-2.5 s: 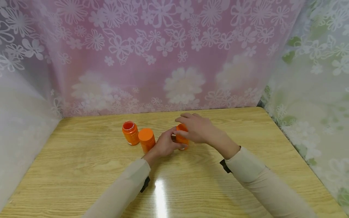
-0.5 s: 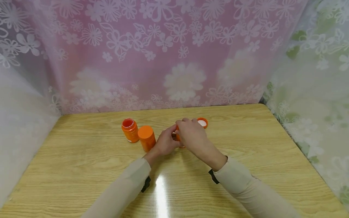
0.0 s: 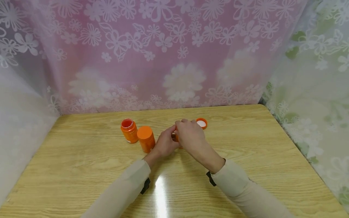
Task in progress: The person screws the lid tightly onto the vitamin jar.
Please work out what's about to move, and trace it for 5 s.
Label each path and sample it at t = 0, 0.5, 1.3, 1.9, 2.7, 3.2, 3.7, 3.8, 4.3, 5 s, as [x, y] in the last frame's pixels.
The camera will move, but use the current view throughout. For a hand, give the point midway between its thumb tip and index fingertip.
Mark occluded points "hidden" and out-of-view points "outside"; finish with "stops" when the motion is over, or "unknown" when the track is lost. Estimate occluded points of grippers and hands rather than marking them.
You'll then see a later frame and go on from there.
orange jar lid: [201, 124] [201, 124] [201, 124] [201, 124] [201, 124] [200, 124] [200, 124] [199, 124] [199, 124] [195, 111]
left hand: [188, 134] [188, 135] [171, 115] [126, 112] [129, 128] [133, 127] [135, 127] [136, 128] stops
right hand: [181, 132] [180, 128] [192, 110] [202, 114] [200, 122] [200, 123] [200, 123] [200, 123] [199, 123] [195, 109]

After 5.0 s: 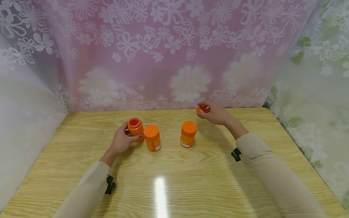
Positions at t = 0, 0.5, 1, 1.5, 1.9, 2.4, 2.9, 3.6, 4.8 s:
orange jar lid: [202, 110] [182, 99] [158, 104] [145, 111] [139, 113] [135, 117] [134, 118] [134, 120] [129, 121]
right hand: [200, 110] [179, 97] [157, 103] [143, 108] [139, 113] [138, 119] [138, 122] [134, 121] [133, 123]

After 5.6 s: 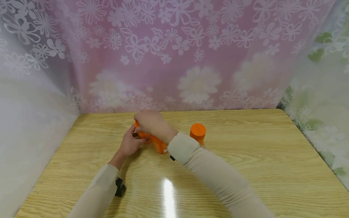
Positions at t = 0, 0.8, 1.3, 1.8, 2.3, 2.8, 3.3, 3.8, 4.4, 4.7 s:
right hand: [141, 127] [134, 122] [141, 125] [137, 119] [140, 128] [139, 124] [141, 127] [142, 128] [136, 121] [140, 128]

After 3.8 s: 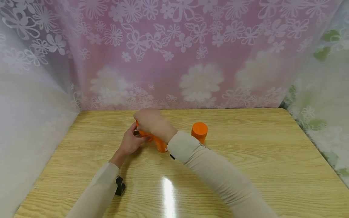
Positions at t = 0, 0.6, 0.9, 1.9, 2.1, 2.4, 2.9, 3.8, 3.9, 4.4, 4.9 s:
right hand: [143, 126] [137, 119] [141, 126] [139, 122] [139, 124] [141, 127] [141, 125] [141, 127] [141, 127] [136, 123] [142, 125]

